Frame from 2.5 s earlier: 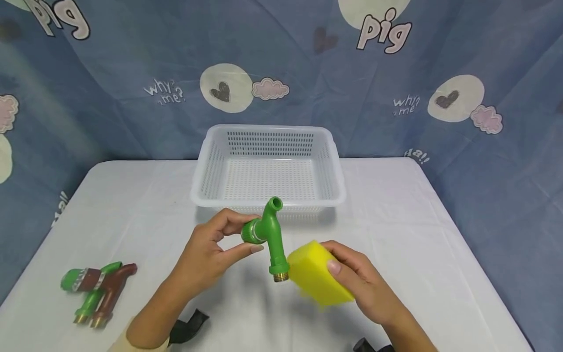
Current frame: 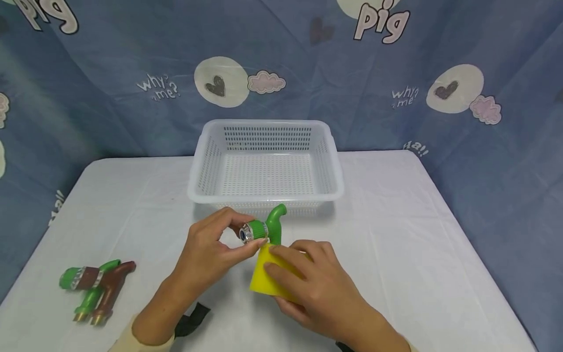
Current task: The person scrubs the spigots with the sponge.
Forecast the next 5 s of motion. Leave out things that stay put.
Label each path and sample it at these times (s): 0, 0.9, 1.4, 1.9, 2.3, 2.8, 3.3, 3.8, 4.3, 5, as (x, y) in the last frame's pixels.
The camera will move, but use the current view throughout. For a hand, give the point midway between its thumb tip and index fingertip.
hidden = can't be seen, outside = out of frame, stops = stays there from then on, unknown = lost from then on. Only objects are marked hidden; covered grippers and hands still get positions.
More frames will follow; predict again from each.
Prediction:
green spigot: (271, 228) (273, 230) (274, 229) (271, 231) (271, 227) (277, 193) (301, 165) (308, 180) stops
yellow sponge: (278, 272) (277, 277) (300, 253) (310, 249) (301, 263) (312, 266) (321, 262) stops
left hand: (251, 235) (251, 233) (256, 232) (244, 227) (243, 222) (250, 194) (281, 162) (290, 182) (288, 184) (283, 164)
right hand: (265, 278) (264, 282) (285, 258) (297, 250) (287, 260) (298, 265) (307, 261) stops

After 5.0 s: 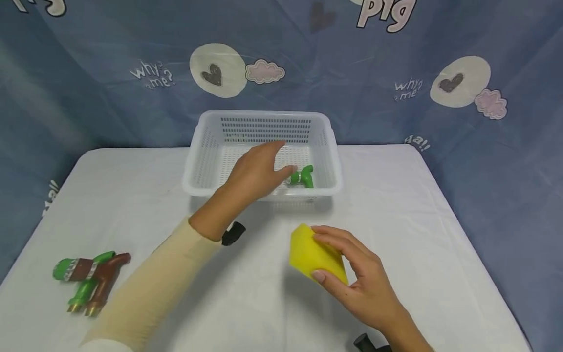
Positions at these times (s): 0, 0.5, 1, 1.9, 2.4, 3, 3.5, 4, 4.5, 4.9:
yellow sponge: (317, 254) (314, 256) (314, 258) (314, 259) (304, 260) (269, 266) (304, 240) (277, 267) (314, 239) (302, 261)
brown spigot: (106, 272) (106, 272) (106, 272) (104, 272) (183, 263) (234, 259) (262, 260) (247, 258) (272, 262) (269, 257)
left hand: (280, 157) (184, 203) (104, 256) (87, 270) (179, 257) (243, 258) (249, 259) (251, 257) (253, 261) (252, 256)
right hand: (305, 254) (303, 256) (302, 259) (302, 259) (294, 258) (254, 278) (292, 248) (263, 274) (300, 245) (291, 266)

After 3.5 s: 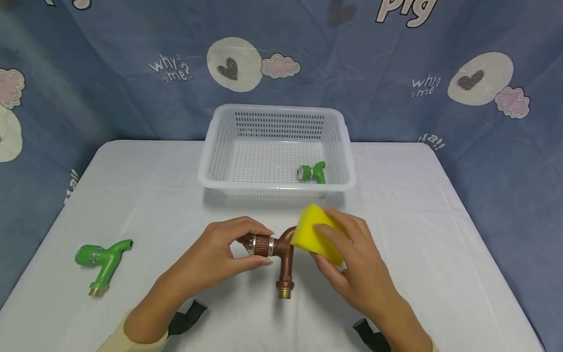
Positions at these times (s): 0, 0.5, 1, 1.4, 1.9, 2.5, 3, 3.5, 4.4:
yellow sponge: (318, 234) (292, 258) (327, 233) (316, 254) (321, 251) (313, 263) (329, 249) (313, 264) (301, 265)
brown spigot: (282, 248) (267, 246) (292, 251) (289, 246) (288, 252) (286, 254) (284, 250) (286, 260) (276, 252)
right hand: (305, 241) (278, 265) (313, 239) (305, 258) (307, 258) (300, 265) (316, 253) (298, 266) (287, 270)

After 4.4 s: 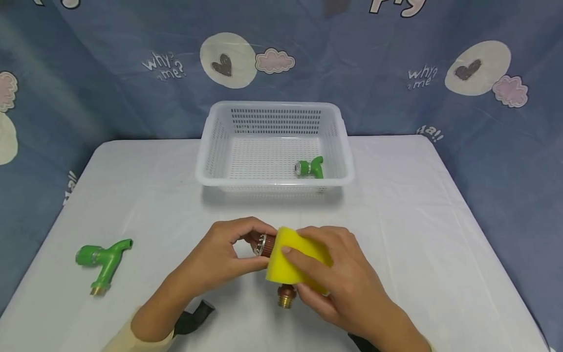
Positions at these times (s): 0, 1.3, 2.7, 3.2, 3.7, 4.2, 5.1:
yellow sponge: (298, 259) (342, 225) (313, 252) (316, 260) (313, 250) (313, 249) (304, 231)
brown spigot: (270, 246) (287, 249) (289, 234) (279, 224) (286, 224) (261, 198) (281, 221)
left hand: (268, 250) (268, 252) (265, 236) (254, 226) (260, 225) (247, 203) (263, 231)
right hand: (284, 265) (325, 228) (297, 241) (305, 248) (302, 241) (304, 242) (295, 239)

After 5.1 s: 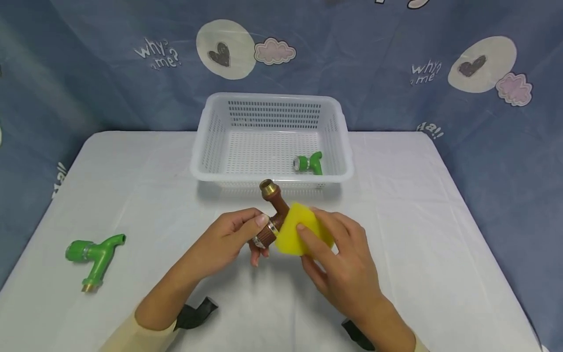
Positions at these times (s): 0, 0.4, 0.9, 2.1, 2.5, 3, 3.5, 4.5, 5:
yellow sponge: (304, 230) (313, 228) (302, 242) (316, 238) (308, 250) (308, 253) (313, 255) (329, 233) (326, 242)
brown spigot: (279, 219) (280, 219) (275, 236) (284, 237) (278, 233) (281, 236) (282, 234) (288, 237) (287, 242)
left hand: (261, 228) (260, 229) (261, 237) (259, 239) (261, 236) (266, 234) (262, 233) (270, 236) (266, 237)
right hand: (294, 238) (301, 235) (291, 248) (306, 248) (299, 258) (299, 257) (307, 260) (319, 241) (316, 247)

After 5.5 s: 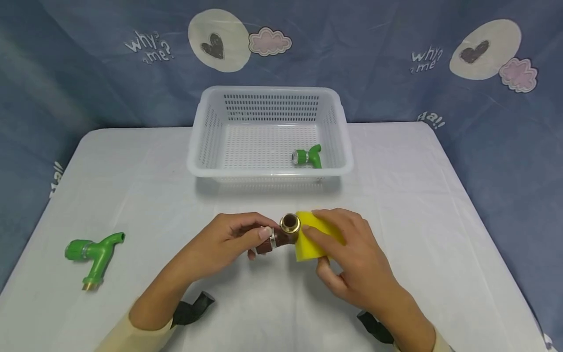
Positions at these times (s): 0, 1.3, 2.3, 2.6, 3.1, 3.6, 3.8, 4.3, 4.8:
yellow sponge: (318, 236) (327, 231) (312, 232) (332, 221) (322, 231) (310, 228) (308, 229) (334, 227) (321, 227)
brown spigot: (285, 236) (288, 245) (281, 244) (286, 236) (287, 231) (281, 217) (278, 218) (282, 218) (285, 215)
left hand: (266, 233) (270, 245) (269, 244) (269, 243) (268, 242) (272, 234) (271, 231) (262, 224) (255, 216)
right hand: (308, 240) (315, 239) (300, 242) (318, 230) (310, 238) (300, 233) (299, 236) (323, 234) (314, 228)

